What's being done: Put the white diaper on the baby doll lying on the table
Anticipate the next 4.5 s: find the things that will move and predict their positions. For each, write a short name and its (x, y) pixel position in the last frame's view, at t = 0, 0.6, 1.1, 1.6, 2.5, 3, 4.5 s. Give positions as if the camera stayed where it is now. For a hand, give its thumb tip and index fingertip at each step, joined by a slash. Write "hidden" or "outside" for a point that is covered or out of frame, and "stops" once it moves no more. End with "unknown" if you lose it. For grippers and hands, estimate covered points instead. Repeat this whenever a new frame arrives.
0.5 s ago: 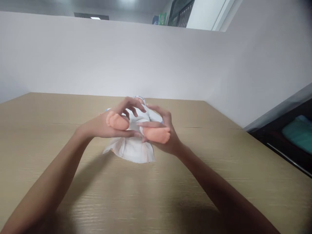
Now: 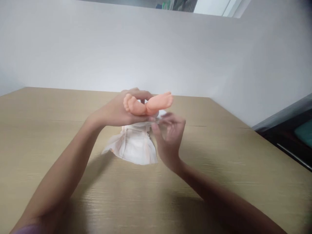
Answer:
white diaper: (135, 142) (132, 142) (134, 144) (139, 153) (137, 149) (137, 149) (133, 126)
baby doll in white outfit: (141, 114) (136, 106) (139, 107) (138, 123) (137, 123) (137, 124) (135, 129)
left hand: (153, 118)/(152, 110) (153, 95)/(153, 87) (152, 107)/(150, 97) (148, 157)/(159, 147) (114, 171)/(125, 160) (114, 175)/(126, 160) (115, 183)/(123, 174)
right hand: (155, 122)/(164, 117) (131, 155)/(126, 140) (132, 160)/(128, 143) (146, 150)/(147, 145) (159, 165)/(150, 163) (150, 182)/(144, 161) (143, 115)/(146, 119)

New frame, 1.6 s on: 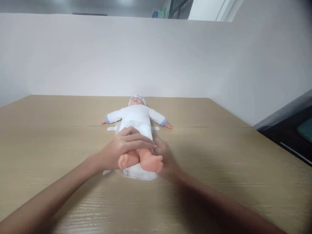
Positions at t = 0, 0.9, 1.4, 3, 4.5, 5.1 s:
white diaper: (137, 156) (136, 152) (136, 152) (132, 130) (133, 128) (134, 130)
baby doll in white outfit: (136, 126) (136, 127) (135, 128) (133, 132) stops
left hand: (145, 160)/(156, 149) (114, 175)/(124, 163) (113, 178)/(125, 163) (114, 186)/(122, 177) (122, 115)/(123, 123) (123, 116)/(126, 121)
right hand: (144, 153)/(146, 148) (158, 168)/(149, 166) (149, 185)/(143, 164) (141, 118)/(145, 122) (141, 111)/(141, 117) (142, 111)/(144, 119)

